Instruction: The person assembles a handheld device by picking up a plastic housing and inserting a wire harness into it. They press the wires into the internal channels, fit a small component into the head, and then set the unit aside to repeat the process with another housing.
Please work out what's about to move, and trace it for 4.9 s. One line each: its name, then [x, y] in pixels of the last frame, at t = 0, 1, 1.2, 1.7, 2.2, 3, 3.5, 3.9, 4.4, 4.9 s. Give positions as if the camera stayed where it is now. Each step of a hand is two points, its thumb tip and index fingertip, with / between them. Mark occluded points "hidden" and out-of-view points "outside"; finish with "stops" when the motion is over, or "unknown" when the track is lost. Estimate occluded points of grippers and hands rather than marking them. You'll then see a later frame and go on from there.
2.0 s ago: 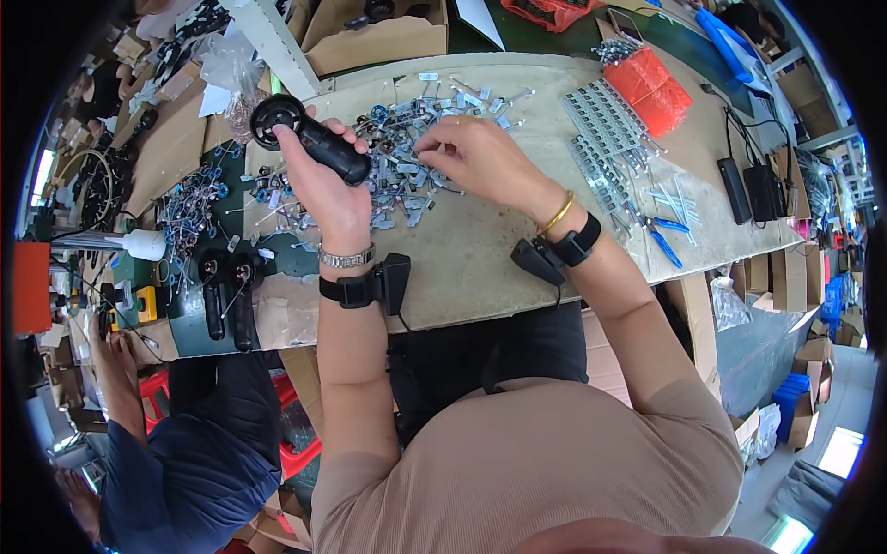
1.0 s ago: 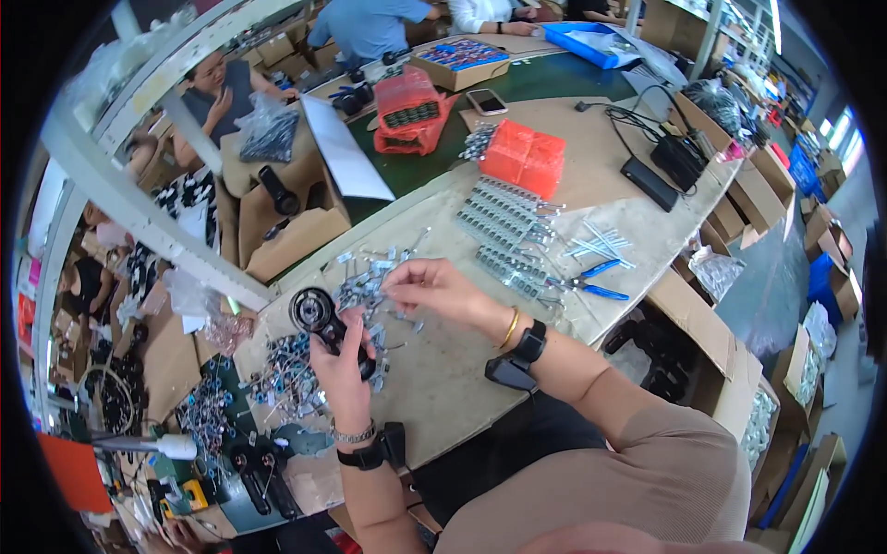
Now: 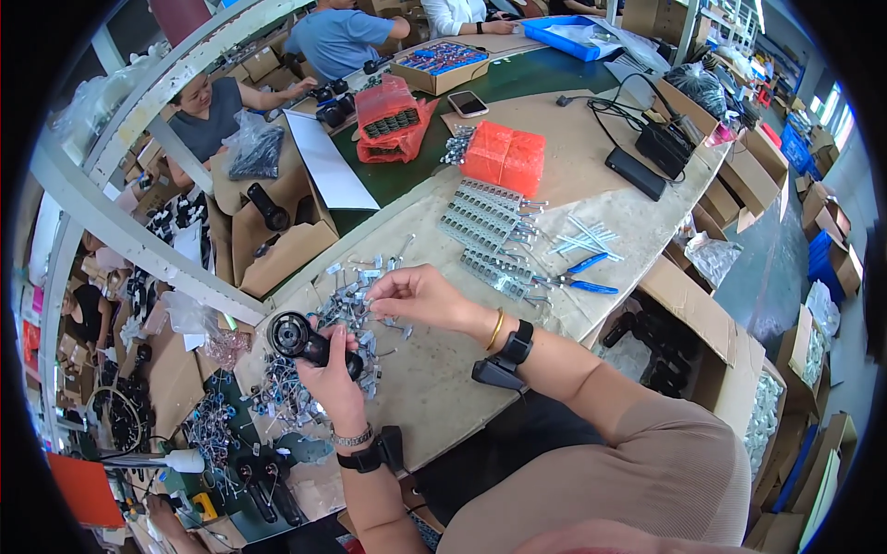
black plastic handheld fan housing: [316, 348] [343, 343] [398, 352] [377, 320] [350, 315] [364, 342] [369, 334] [336, 333] [326, 330] [322, 328]
small component with thin wire harness: [363, 301] [372, 271] [368, 269] [386, 272] [367, 279] hidden hidden [365, 285] [358, 305] [360, 315]
left hand: [340, 329]/[318, 318] [356, 329]/[352, 321] [405, 348]/[409, 345] [387, 340]/[384, 306] [352, 322]/[357, 308] [383, 338]/[376, 328] [386, 334]/[368, 305] [346, 323]/[344, 298] [330, 324]/[337, 302] [329, 325]/[338, 314]
right hand: [374, 307]/[367, 300] [385, 288]/[378, 279] [379, 286]/[371, 272] [391, 269]/[390, 264] [383, 281]/[379, 269] [380, 291]/[378, 283] [391, 279]/[391, 271] [389, 285]/[386, 269] [381, 304]/[375, 297] [383, 317]/[373, 315]

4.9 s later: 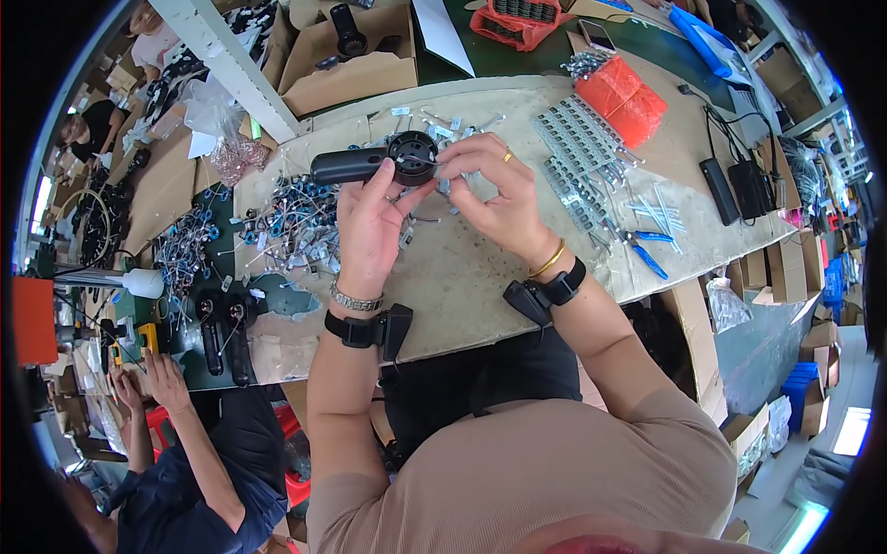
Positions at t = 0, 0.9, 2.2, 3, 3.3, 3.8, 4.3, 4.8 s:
black plastic handheld fan housing: [374, 163] [359, 178] [379, 192] [350, 171] [357, 174] [366, 163] [372, 170] [387, 182]
small component with thin wire harness: [431, 165] hidden [440, 157] [440, 147] [436, 152] [430, 151] [447, 156] [463, 150]
left hand: [385, 162]/[400, 155] [406, 175]/[389, 152] [412, 191]/[403, 183] [346, 163]/[364, 135] [350, 171]/[367, 142] [374, 160]/[377, 135] [374, 168]/[386, 146] [409, 166]/[416, 162]
right hand: [455, 179]/[448, 171] [473, 153]/[475, 136] [447, 169]/[440, 157] [455, 163]/[453, 144] [456, 166]/[455, 149] [459, 158]/[458, 145] [458, 171]/[458, 157] [479, 160]/[477, 144]

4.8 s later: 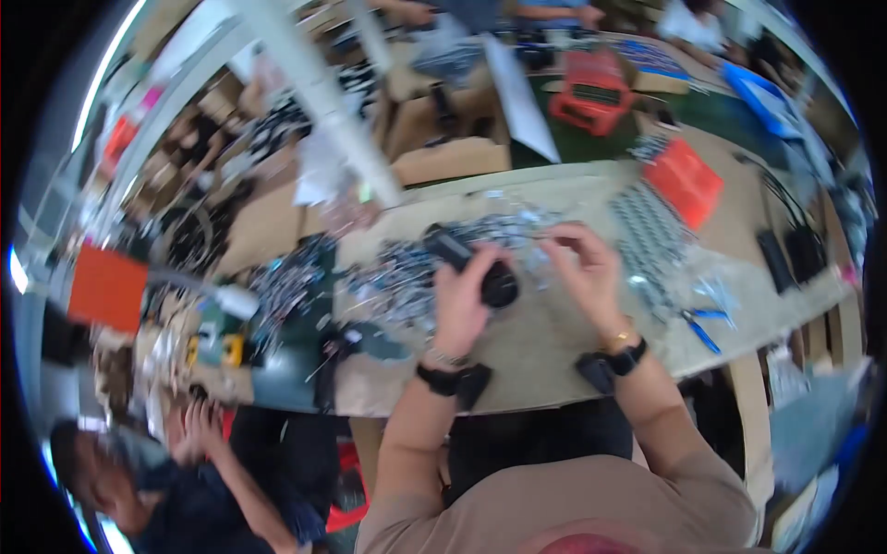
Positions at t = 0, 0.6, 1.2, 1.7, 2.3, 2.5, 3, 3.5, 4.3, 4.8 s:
black plastic handheld fan housing: [471, 263] [460, 270] [497, 276] [441, 249] [443, 245] [447, 242] [454, 247] [452, 248] [458, 243] [443, 251]
small component with thin wire harness: [534, 240] [507, 250] [516, 253] [506, 242] [506, 240] [506, 240] [506, 249] [492, 266] [489, 269] [486, 272]
left hand: [490, 251]/[495, 247] [486, 258]/[485, 248] [496, 283]/[497, 268] [418, 241]/[437, 217] [447, 240]/[450, 218] [456, 242]/[455, 220] [464, 245]/[461, 223] [474, 254]/[455, 233] [477, 253]/[459, 236] [463, 262]/[452, 246]
right hand: [546, 249]/[545, 235] [534, 254]/[532, 239] [525, 259]/[522, 244] [533, 248]/[533, 233] [534, 247]/[533, 231] [530, 251]/[529, 235] [524, 260]/[521, 250] [516, 280]/[508, 271] [510, 286]/[503, 277] [502, 291]/[498, 279]

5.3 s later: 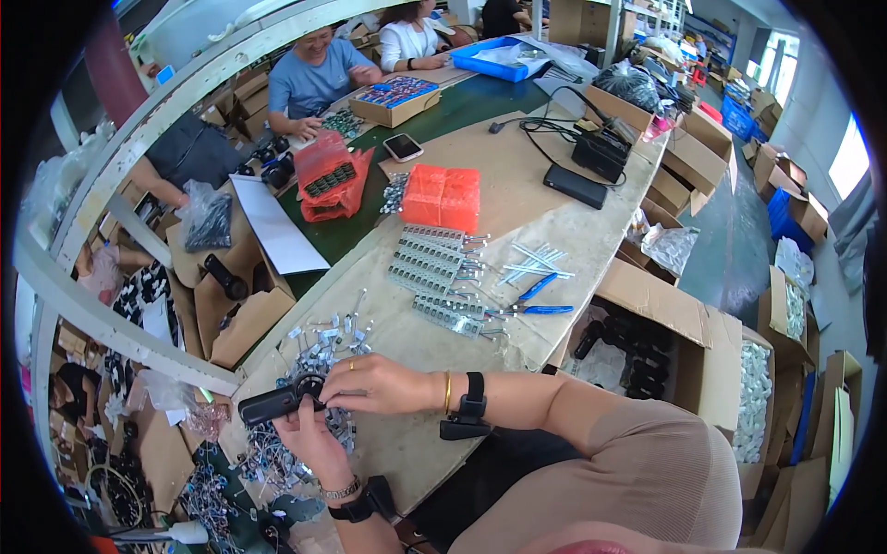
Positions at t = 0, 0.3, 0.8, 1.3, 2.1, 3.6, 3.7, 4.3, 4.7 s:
black plastic handheld fan housing: [284, 400] [281, 395] [290, 392] [297, 394] [300, 389] [296, 403] [292, 406] [242, 440] [237, 442]
small component with thin wire harness: [316, 399] [318, 394] [321, 386] [324, 380] [332, 373] hidden hidden hidden hidden
left hand: [303, 399]/[292, 393] [304, 397]/[293, 390] [310, 395]/[300, 386] [315, 397]/[300, 386] [313, 391]/[304, 383] [304, 391]/[314, 377] [303, 393]/[309, 380] [241, 426]/[236, 421] [238, 426]/[236, 423]
right hand: [337, 406]/[329, 399] [333, 391]/[327, 382] [332, 383]/[327, 375] [336, 380]/[334, 373] [342, 372]/[335, 362] [349, 393]/[323, 395] [349, 397]/[323, 402] [335, 378]/[325, 370] [304, 407]/[298, 399]

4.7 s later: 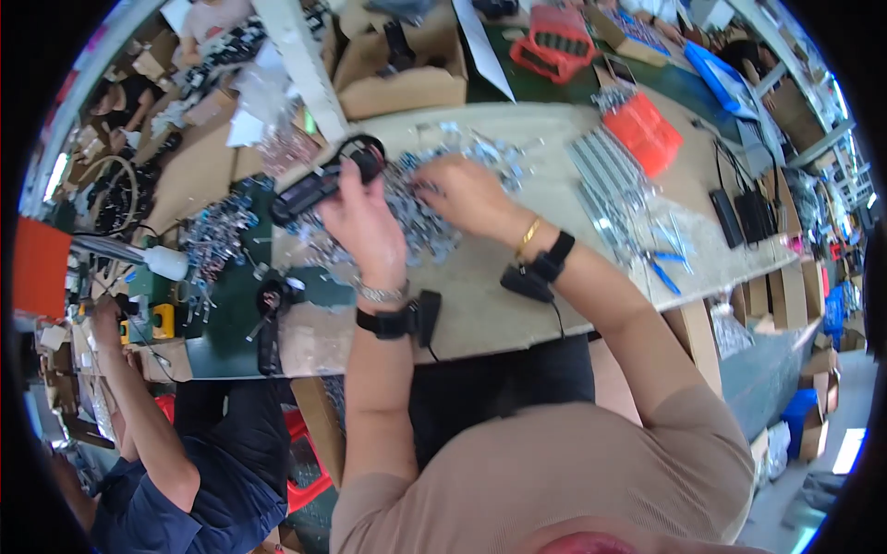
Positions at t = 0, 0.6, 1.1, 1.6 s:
black plastic handheld fan housing: [328, 179] [351, 178] [353, 181] [361, 177]
left hand: [346, 163]/[342, 160] [372, 164]/[372, 165] [370, 168]/[375, 167] [380, 166]/[382, 170]
right hand: [422, 194]/[419, 183] [418, 199]/[422, 190] [413, 194]/[420, 188] [452, 178]/[452, 170]

